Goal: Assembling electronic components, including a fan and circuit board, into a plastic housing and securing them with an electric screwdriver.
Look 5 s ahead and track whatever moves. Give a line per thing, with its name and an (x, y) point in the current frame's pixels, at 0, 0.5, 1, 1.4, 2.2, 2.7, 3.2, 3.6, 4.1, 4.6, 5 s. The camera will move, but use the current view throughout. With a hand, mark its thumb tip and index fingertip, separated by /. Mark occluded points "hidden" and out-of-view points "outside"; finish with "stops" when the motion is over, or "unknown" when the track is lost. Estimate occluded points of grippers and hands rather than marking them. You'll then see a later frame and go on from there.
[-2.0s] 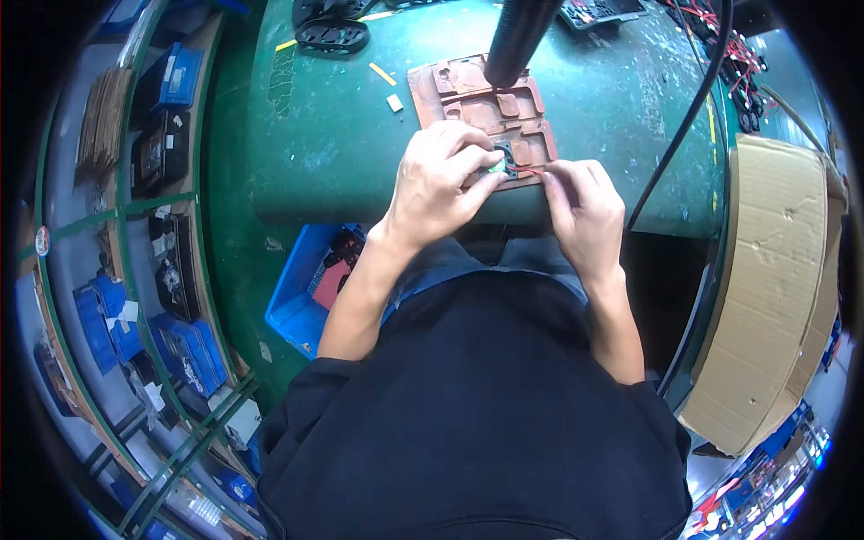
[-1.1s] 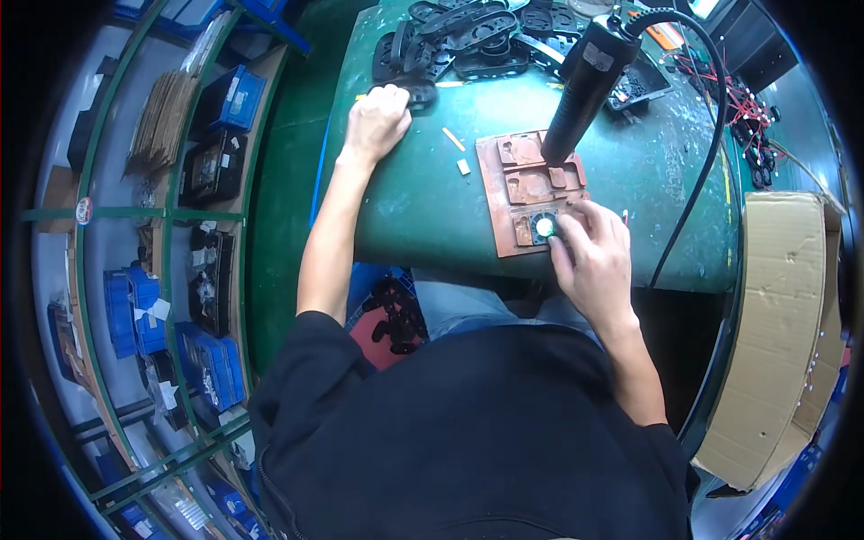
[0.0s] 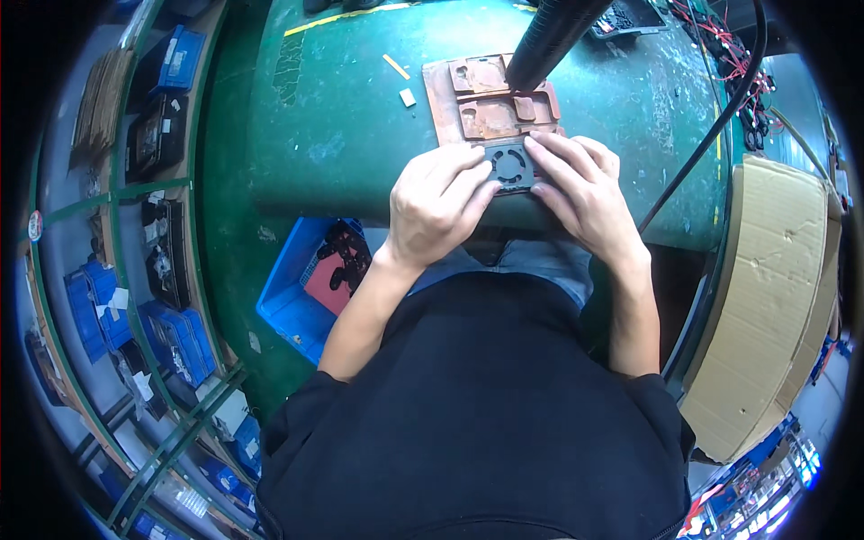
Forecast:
black electric screwdriver: (551, 36) (551, 36) (551, 36) (551, 36) (551, 36) (681, 23) (729, 195) (714, 214) (704, 223) (704, 224) (699, 234)
left hand: (493, 185)/(489, 165) (493, 190)/(492, 167) (449, 204)/(430, 178) (465, 210)/(457, 191) (471, 234)/(476, 226) (470, 234)/(485, 240) (505, 230)/(518, 215) (519, 234)/(531, 219) (522, 242)/(532, 229) (516, 240)/(528, 226) (518, 237)/(532, 224)
right hand: (547, 189)/(537, 146) (705, 208)/(709, 193) (586, 14)/(587, 4) (617, 5)/(617, 5) (492, 259)/(480, 230) (626, 5)/outside (810, 292)/(726, 122) (800, 392)/(751, 182) (789, 413)/(749, 208) (780, 396)/(742, 200) (764, 400)/(741, 209)

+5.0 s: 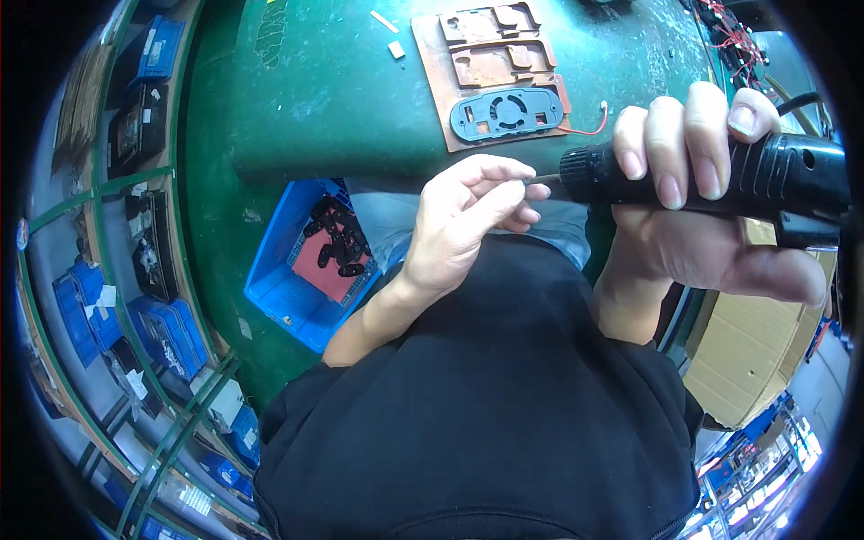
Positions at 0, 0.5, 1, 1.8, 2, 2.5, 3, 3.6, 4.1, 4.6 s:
black electric screwdriver: (709, 173) (721, 159) (700, 100) (673, 87) (666, 83) (660, 83) (666, 82) (663, 56) (744, 158) (714, 159)
black oval plastic housing: (506, 113) (506, 113) (515, 117) (528, 117) (526, 115) (530, 115) (531, 110) (524, 107) (507, 112) (507, 112)
tiny black screw: (528, 180) (540, 146) (532, 84) hidden hidden hidden hidden hidden hidden hidden
left hand: (517, 184)/(530, 172) (509, 159)/(492, 116) (523, 147)/(506, 101) (537, 146)/(514, 106) (535, 145)/(512, 105) (540, 144)/(518, 109) (545, 145)/(525, 110) (540, 140)/(520, 104) outside outside
right hand: (791, 343)/(758, 126) (801, 323)/(765, 102) (786, 245)/(699, 32) (762, 219)/(650, 9) (768, 213)/(639, 8) (717, 210)/(613, 20) (709, 168)/(597, 22) (693, 128)/(615, 8) (743, 200)/(711, 110) (702, 232)/(694, 130)

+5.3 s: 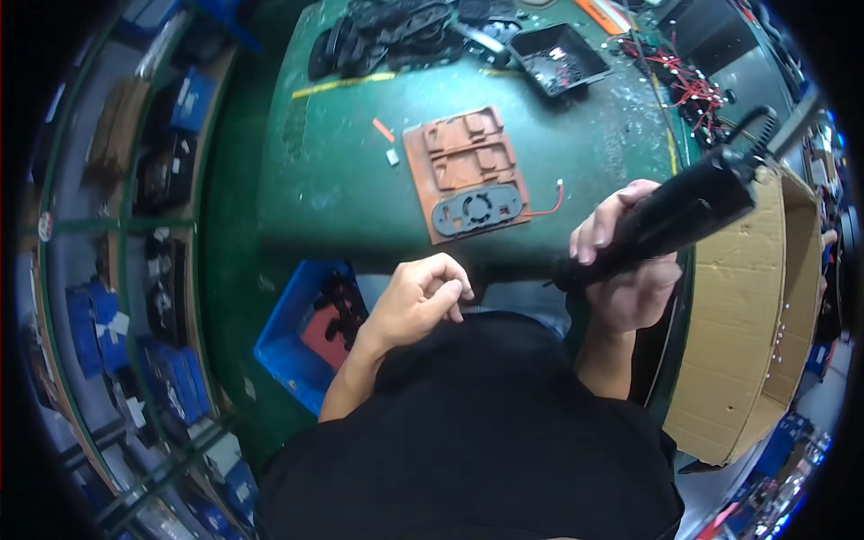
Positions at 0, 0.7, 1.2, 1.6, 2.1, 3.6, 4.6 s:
black electric screwdriver: (661, 223) (618, 221) (627, 212) (620, 219) (607, 251) (592, 257) (610, 263)
left hand: (462, 281)/(470, 287) (483, 291)/(495, 294) (485, 304)/(490, 309) (491, 279)/(496, 293) (506, 253)/(527, 279) (494, 250)/(512, 276) (486, 279)/(500, 279)
right hand: (678, 279)/(625, 181) (685, 287)/(601, 170) (697, 283)/(609, 162) (717, 292)/(618, 158) (696, 354)/(621, 190) (661, 387)/(606, 215) (706, 361)/(638, 213)

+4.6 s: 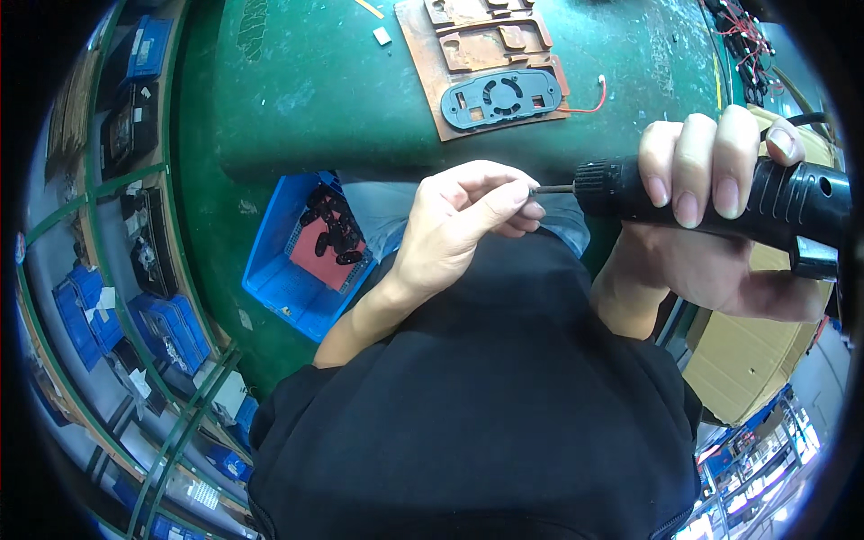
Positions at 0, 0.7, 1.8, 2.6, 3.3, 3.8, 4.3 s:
black electric screwdriver: (722, 200) (716, 223) (631, 82) (581, 63) (527, 79) (511, 80) (764, 103)
black oval plastic housing: (501, 99) (501, 99) (501, 100) (508, 100) (508, 101) (508, 97) (519, 96)
tiny black screw: (533, 190) (540, 193) (478, 113) (469, 102) hidden hidden hidden
left hand: (519, 184)/(534, 185) (526, 184)/(540, 192) (484, 134)/(480, 90) (489, 135)/(486, 90) (493, 132)/(490, 91) (497, 132)/(490, 87) (522, 126)/(502, 66)
right hand: (792, 353)/(792, 159) (775, 396)/(797, 208) (757, 273)/(666, 34) (733, 266)/(623, 20) (655, 256)/(576, 61) (620, 207)/(563, 61) (754, 77)/(757, 54)

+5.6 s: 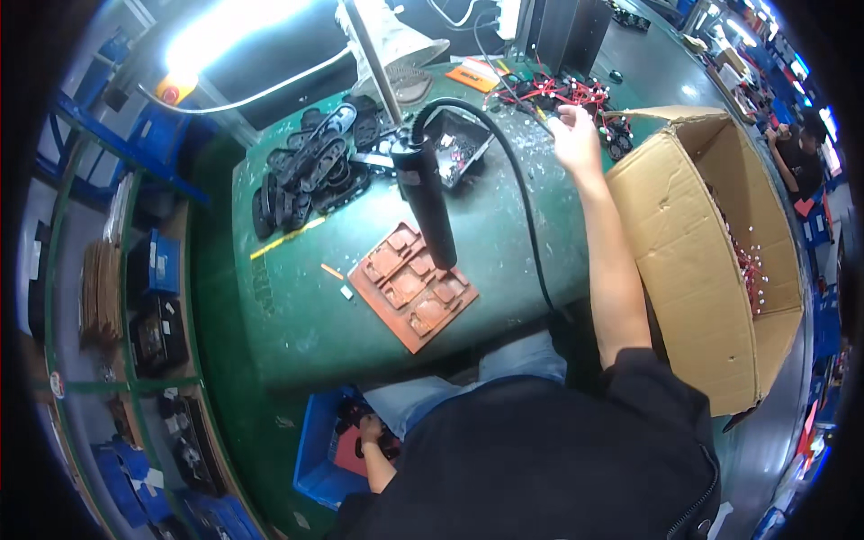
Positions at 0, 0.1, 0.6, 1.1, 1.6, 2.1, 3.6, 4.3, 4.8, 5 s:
black oval plastic housing: hidden hidden hidden hidden hidden hidden hidden (277, 215) (272, 219) (305, 269)
small fan with red wire: hidden hidden hidden (495, 407) (422, 342) (429, 311) (428, 307) (406, 313) stops
left hand: (376, 411)/(381, 416) (371, 410)/(375, 416) (369, 409)/(371, 427) (464, 343)/(518, 330) (439, 343)/(416, 316) (437, 310)/(420, 297) (447, 324)/(431, 296) (397, 308)/(381, 288) (267, 210)/(261, 214) (302, 229)/(273, 243)
right hand: (551, 113)/(561, 106) (553, 98)/(577, 86) (593, 29)/(594, 24) (617, 311)/(599, 284) (472, 342)/(462, 328) (474, 289)/(471, 279) (476, 275)/(470, 253) (435, 254)/(475, 187) (457, 325)/(469, 281) (425, 338)/(426, 304)

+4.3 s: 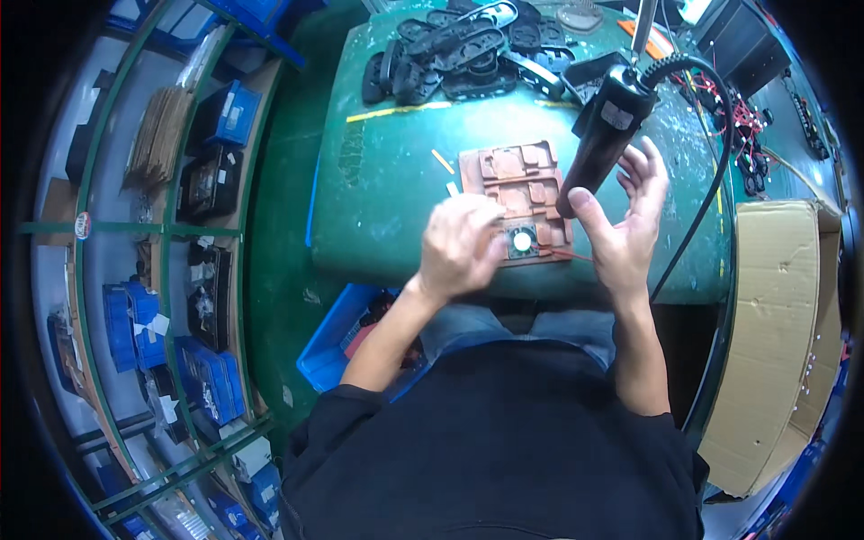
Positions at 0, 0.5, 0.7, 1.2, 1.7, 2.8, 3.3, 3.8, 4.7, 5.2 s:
black electric screwdriver: (603, 138) (603, 138) (603, 138) (603, 138) (603, 138) (707, 147) (715, 262) (723, 257) (688, 272) (683, 281)
black oval plastic housing: (405, 78) (392, 83) (410, 149) (489, 307) (513, 268) (531, 236) (519, 239) stops
left hand: (504, 228)/(498, 200) (387, 73)/(377, 76) (420, 106)/(380, 110) (475, 287)/(466, 265) (496, 307)/(486, 250) (525, 259)/(522, 243) (587, 93)/(586, 88) (594, 89)/(589, 81) (553, 313)/(565, 310) (559, 315)/(572, 311)
right hand: (582, 193)/(644, 145) (567, 276)/(599, 237) (528, 275)/(547, 239) (538, 281)/(507, 288) (546, 291)/(540, 256) (679, 144)/(682, 106) (696, 298)/(699, 227) (710, 296)/(708, 234) (762, 365)/(691, 181) (757, 383)/(696, 204)

